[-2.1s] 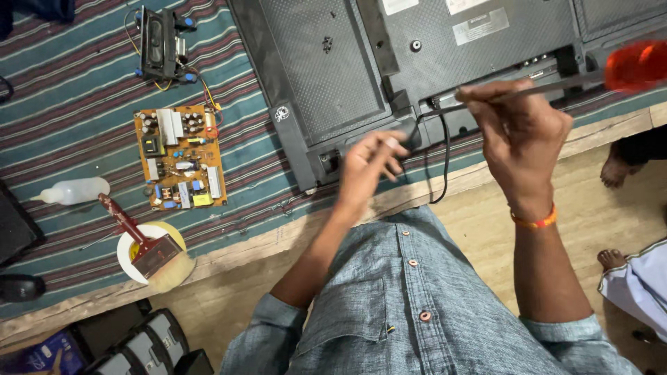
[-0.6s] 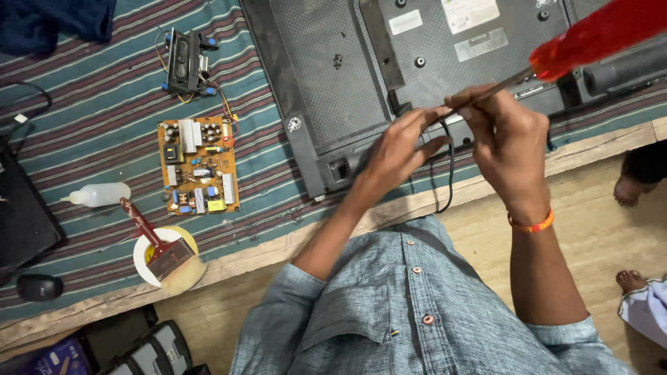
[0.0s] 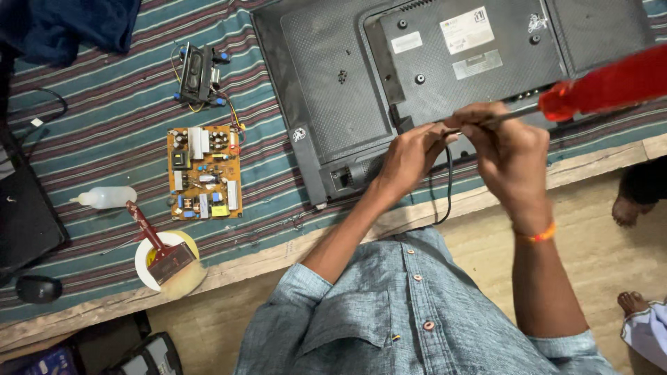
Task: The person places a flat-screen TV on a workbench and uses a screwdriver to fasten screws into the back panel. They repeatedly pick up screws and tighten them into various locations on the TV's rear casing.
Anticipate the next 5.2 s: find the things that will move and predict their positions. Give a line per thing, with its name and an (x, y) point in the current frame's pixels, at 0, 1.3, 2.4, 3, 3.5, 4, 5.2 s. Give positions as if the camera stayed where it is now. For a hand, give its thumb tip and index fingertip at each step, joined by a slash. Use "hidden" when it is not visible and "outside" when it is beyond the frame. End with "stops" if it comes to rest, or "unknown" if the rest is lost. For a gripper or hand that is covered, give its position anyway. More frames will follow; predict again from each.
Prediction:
long screwdriver with red handle: (542, 106) (548, 85) (554, 102) outside outside outside outside
small black screw: hidden hidden (386, 112) outside outside hidden hidden
left hand: (454, 140)/(454, 124) (345, 97)/(341, 94) (373, 109)/(384, 119) (382, 100)/(391, 113) (383, 111)/(390, 120) (328, 89)/(326, 92) (348, 130)/(350, 124)
right hand: (464, 120)/(468, 109) (469, 111)/(476, 109) (483, 102)/(500, 105) outside outside outside outside

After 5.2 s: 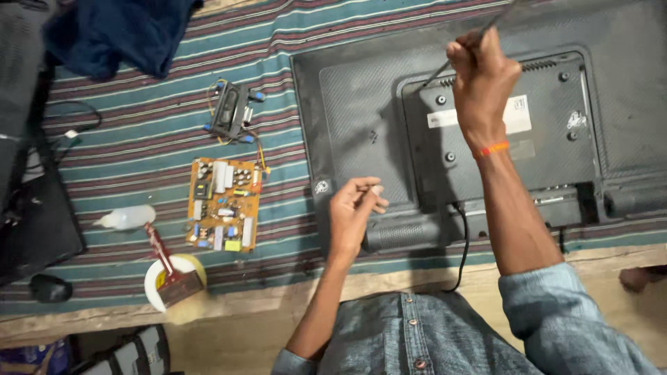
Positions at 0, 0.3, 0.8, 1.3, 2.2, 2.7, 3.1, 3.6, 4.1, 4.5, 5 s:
long screwdriver with red handle: (482, 34) (475, 35) (475, 62) outside outside outside outside outside (649, 13) outside outside
small black screw: hidden hidden hidden (505, 199) (563, 127) outside outside hidden hidden hidden hidden
left hand: (376, 189)/(378, 183) (390, 223)/(397, 218) (412, 238)/(415, 231) (462, 194)/(474, 189) (524, 125)/(539, 127) (553, 114)/(556, 115) (556, 115)/(558, 115) (518, 129)/(516, 126) (395, 109)/(388, 97) (396, 103)/(394, 93) (457, 109)/(454, 101)
right hand: (456, 43)/(463, 50) (462, 39)/(466, 29) (477, 43)/(487, 40) outside outside outside outside outside outside outside outside

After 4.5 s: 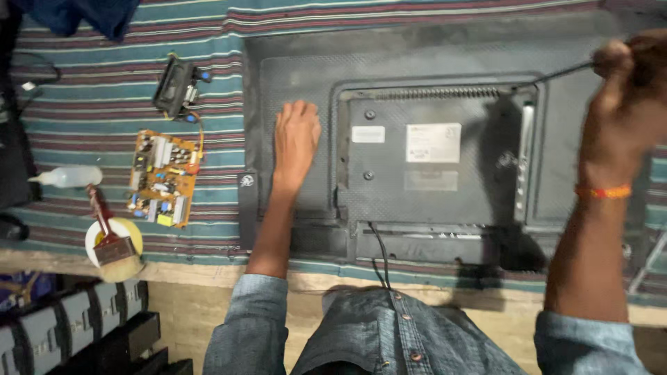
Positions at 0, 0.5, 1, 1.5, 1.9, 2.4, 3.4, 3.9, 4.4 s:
long screwdriver with red handle: (584, 67) (595, 83) (631, 329) (618, 371) outside (596, 309) (555, 293) (539, 291) (544, 309)
small black screw: hidden hidden (442, 235) (437, 259) (464, 303) (471, 297) hidden hidden hidden
left hand: (315, 123)/(312, 113) (356, 142)/(353, 133) (416, 219)/(428, 216) (417, 235)/(430, 237) (404, 239)/(418, 251) (401, 249)/(410, 258) (369, 237)/(382, 242) (298, 184)/(303, 187) (299, 145)/(287, 133)
right hand: (627, 62)/(614, 63) outside (615, 309)/(637, 323) (572, 337)/(596, 353) (577, 341)/(593, 354) (513, 294)/(532, 297) (488, 290)/(498, 282) (489, 291)/(501, 284) (493, 290)/(502, 290)

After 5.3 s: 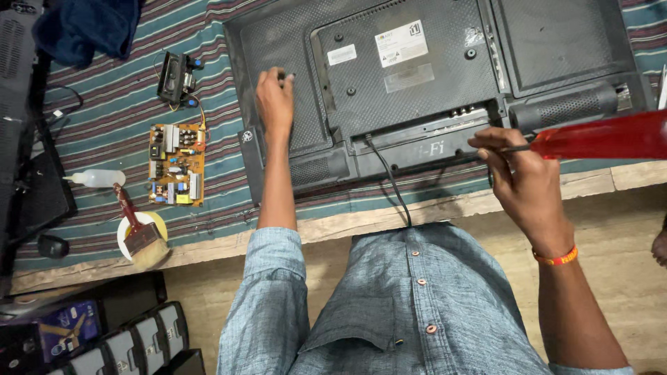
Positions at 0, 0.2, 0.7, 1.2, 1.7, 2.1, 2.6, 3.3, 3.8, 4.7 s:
long screwdriver with red handle: (542, 145) (542, 146) (597, 147) (612, 160) (617, 161) (650, 163) (651, 134) (635, 49) (650, 82) (632, 83)
small black screw: hidden hidden hidden (430, 129) (440, 135) (494, 120) (512, 115) hidden hidden hidden
left hand: (288, 79)/(282, 73) (292, 78)/(284, 72) (345, 99)/(340, 95) (407, 126)/(419, 129) (422, 134)/(432, 136) (468, 122)/(485, 137) (511, 156)/(522, 131) (488, 173)/(501, 168) (331, 139)/(335, 129) (290, 132)/(289, 127)
right hand: (482, 148)/(484, 132) (483, 149)/(481, 139) (576, 130)/(586, 130) (599, 145)/(616, 153) (584, 150)/(604, 152) (607, 138)/(631, 146) (586, 118)/(602, 119) (556, 66)/(581, 63) (596, 82)/(597, 79) (582, 84)/(593, 73)

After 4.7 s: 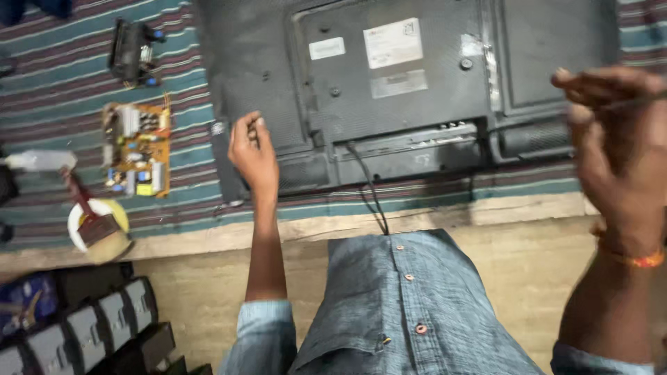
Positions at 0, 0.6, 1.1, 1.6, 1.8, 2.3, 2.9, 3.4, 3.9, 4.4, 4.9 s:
long screwdriver with red handle: (615, 106) (566, 122) (552, 148) (600, 191) (628, 221) outside outside outside outside outside outside
small black screw: hidden hidden hidden (418, 133) (442, 148) (549, 152) (637, 120) (638, 120) (637, 120) (641, 116) (649, 114)
left hand: (259, 120)/(258, 114) (273, 80)/(265, 80) (357, 124)/(369, 127) (401, 132)/(412, 133) (421, 143)/(430, 148) (489, 136)/(495, 162) (453, 161)/(459, 180) stops
right hand: (564, 101)/(577, 90) (581, 117)/(577, 118) (594, 145)/(582, 148) (569, 169)/(586, 182) (575, 197)/(598, 199) (635, 226)/outside outside outside outside outside outside

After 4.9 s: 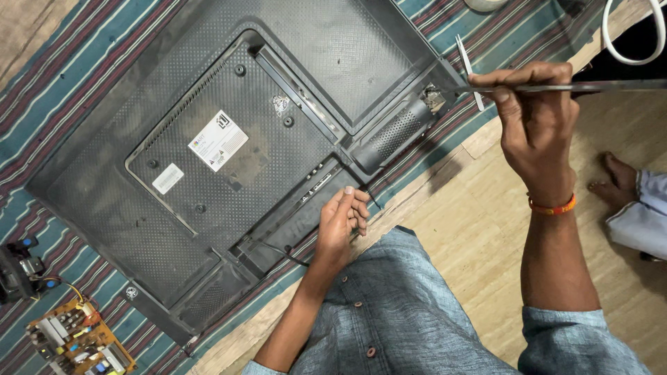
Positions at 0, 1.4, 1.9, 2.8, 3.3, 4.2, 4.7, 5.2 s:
long screwdriver with red handle: (568, 87) (510, 145) (505, 148) (575, 44) (572, 37) (495, 22) hidden hidden
small black screw: hidden (354, 147) (358, 156) (455, 77) (439, 85) hidden hidden hidden
left hand: (348, 189)/(366, 199) (345, 149)/(350, 138) (350, 153)/(359, 147) (372, 160)/(376, 150) (372, 160)/(377, 152) (292, 195)/(305, 187) (169, 254)/(175, 250) (141, 219)/(134, 222)
right hand: (499, 78)/(514, 79) (466, 143)/(482, 138) (460, 150)/(477, 143) (520, 50)/(534, 51) (489, 54)/(509, 53) (480, 39)/(478, 29) unknown

